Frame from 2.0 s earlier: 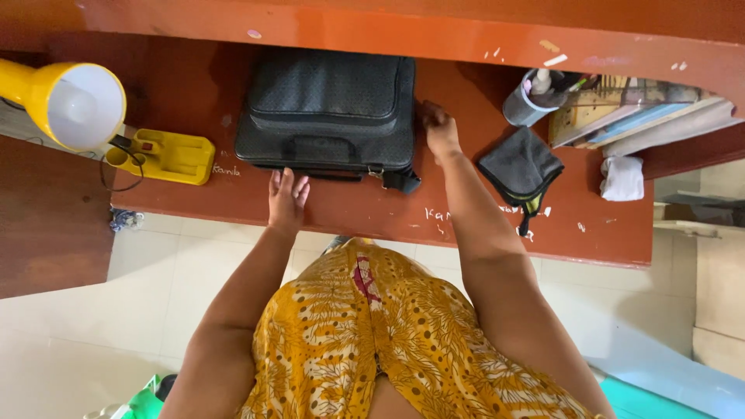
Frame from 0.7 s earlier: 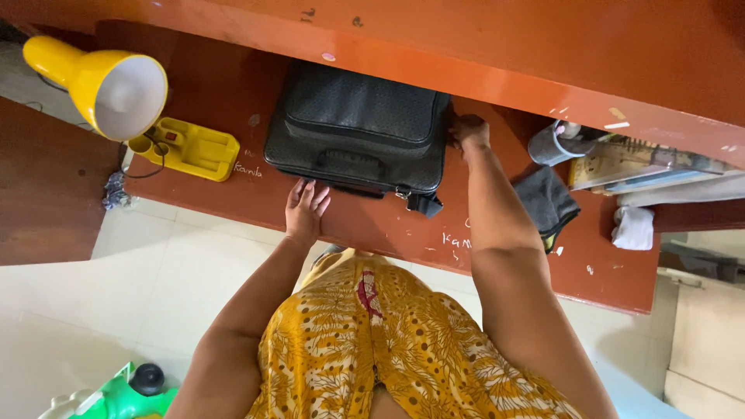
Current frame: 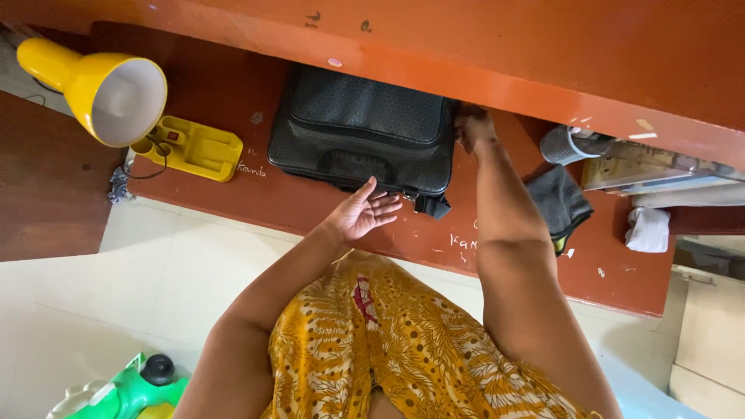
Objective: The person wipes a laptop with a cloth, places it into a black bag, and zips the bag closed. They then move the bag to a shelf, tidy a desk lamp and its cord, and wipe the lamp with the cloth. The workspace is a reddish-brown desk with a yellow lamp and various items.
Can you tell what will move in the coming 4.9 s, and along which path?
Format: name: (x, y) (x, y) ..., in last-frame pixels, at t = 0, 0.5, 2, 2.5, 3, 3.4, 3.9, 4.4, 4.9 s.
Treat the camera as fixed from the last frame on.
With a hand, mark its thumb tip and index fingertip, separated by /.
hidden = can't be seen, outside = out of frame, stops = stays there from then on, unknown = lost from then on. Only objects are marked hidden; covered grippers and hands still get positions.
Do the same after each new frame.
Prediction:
left hand: (372, 178)/(388, 190) (358, 168)/(383, 177) (275, 171)/(267, 159) (295, 172)/(298, 165) (293, 73)/(292, 61) (288, 62)/(290, 50) (298, 62)/(301, 46) (272, 90)/(273, 74) (269, 81)/(275, 66)
right hand: (455, 118)/(455, 107) (457, 107)/(457, 122) (402, 225)/(426, 204) (407, 199)/(453, 192) (411, 194)/(446, 186) (411, 190)/(447, 182) (412, 188)/(450, 177) (414, 197)/(450, 185) (415, 207)/(450, 196)

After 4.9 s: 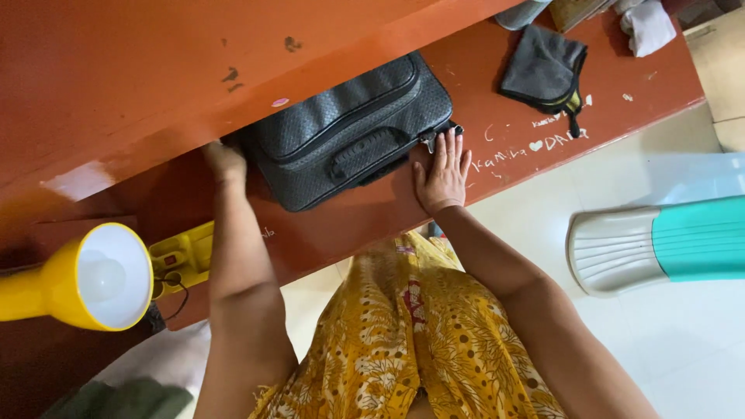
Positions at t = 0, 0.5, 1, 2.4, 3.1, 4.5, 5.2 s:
black laptop bag: (347, 128) (347, 128) (351, 107) (345, 100) (353, 108) (344, 103) (341, 105)
left hand: (216, 123)/(213, 106) (237, 132)/(237, 130) (243, 137)/(243, 129) (305, 192)/(304, 191) (313, 191)/(312, 193) (318, 167)/(312, 162) (310, 180)/(298, 172)
right hand: (417, 162)/(445, 132) (424, 157)/(454, 129) (351, 218)/(332, 182) (363, 176)/(338, 161) (338, 199)/(354, 190) (339, 201)/(345, 203) (393, 151)/(397, 147)

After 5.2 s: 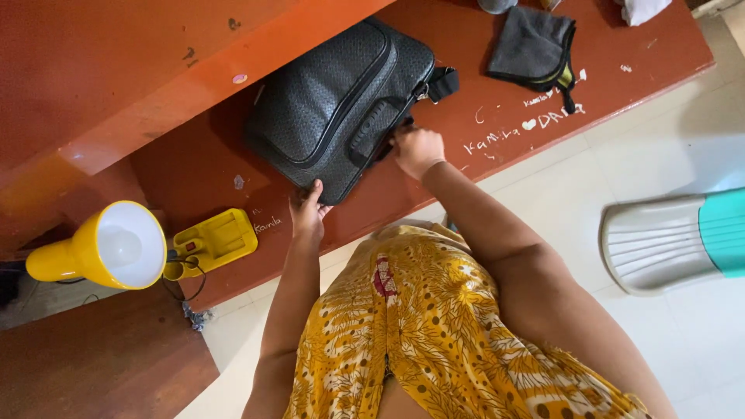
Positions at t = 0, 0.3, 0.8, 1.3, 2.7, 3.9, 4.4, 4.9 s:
left hand: (318, 181)/(308, 176) (315, 183)/(309, 177) (313, 182)/(306, 179) (312, 183)/(305, 179) (309, 180)/(284, 171) (305, 178)/(283, 169) (304, 177)/(283, 169) (307, 175)/(290, 168)
right hand: (394, 145)/(398, 142) (418, 107)/(424, 101) (437, 100)/(454, 62) (438, 109)/(438, 102) (423, 127)/(431, 127) (424, 124)/(432, 114) (453, 60)/(450, 54) (425, 85)/(438, 92)

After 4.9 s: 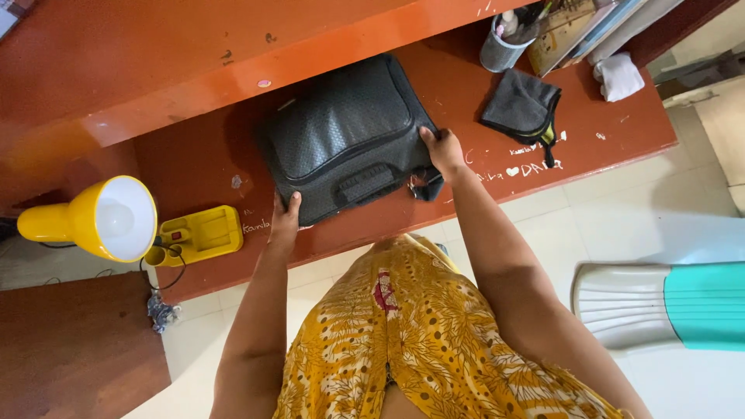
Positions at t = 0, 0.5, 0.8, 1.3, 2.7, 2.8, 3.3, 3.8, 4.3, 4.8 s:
black laptop bag: (347, 137) (375, 159) (373, 157) (364, 132) (436, 159) (442, 156) (423, 131) (433, 137) stops
left hand: (296, 193)/(281, 184) (321, 208)/(300, 193) (339, 234)/(292, 195) (334, 204)/(288, 166) (347, 165)/(348, 159) (371, 166)/(363, 152) (426, 22)/outside (452, 23)/(439, 5) (412, 21)/(406, 20) (356, 43)/(364, 51)
right hand: (420, 128)/(431, 136) (455, 164)/(464, 170) (457, 164)/(461, 168) (445, 131)/(455, 135) (463, 199)/(482, 182) (467, 193)/(488, 174) (422, 175)/(469, 155) (432, 209)/(503, 173) (444, 212)/(480, 203) (470, 207)/(486, 195)

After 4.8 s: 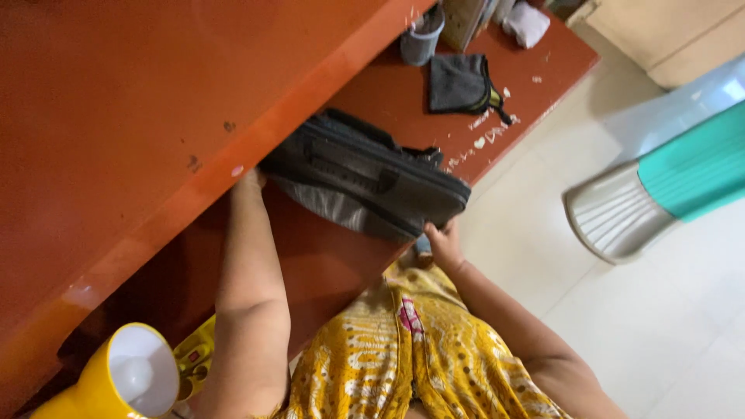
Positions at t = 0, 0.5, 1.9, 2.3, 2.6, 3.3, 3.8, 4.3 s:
left hand: (247, 128)/(259, 126) (255, 177)/(271, 162) (178, 191)/(175, 182) (192, 243)/(189, 232) (191, 240)/(187, 230) (187, 156)/(183, 155) (217, 148)/(212, 149) (294, 206)/(263, 200)
right hand: (426, 219)/(434, 198) (443, 185)/(454, 163) (295, 72)/(291, 66) (327, 104)/(323, 92) (339, 118)/(336, 101) (274, 86)/(270, 61) (325, 104)/(321, 89) (358, 154)/(352, 139)

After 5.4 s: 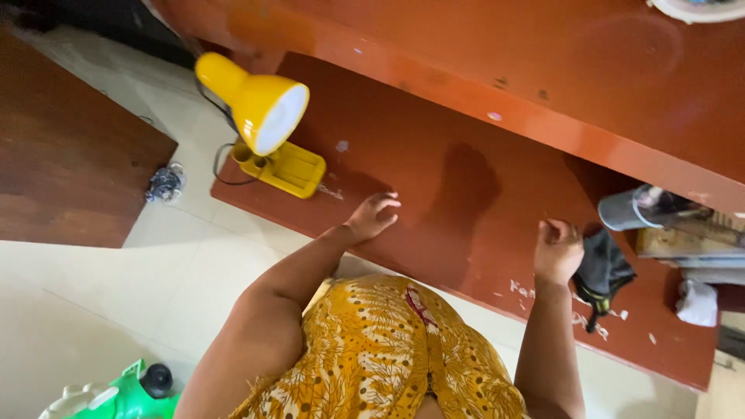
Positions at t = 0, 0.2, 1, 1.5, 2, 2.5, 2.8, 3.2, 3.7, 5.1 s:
black lamp cord: (218, 163) (218, 163) (334, 52) (337, 78) (384, 61) (401, 81) (404, 64) (397, 56) (329, 52) outside
left hand: (396, 214)/(398, 200) (401, 227)/(402, 228) outside outside outside outside outside outside outside outside
right hand: (542, 221)/(552, 221) (456, 189)/(463, 190) outside outside outside outside outside outside outside outside

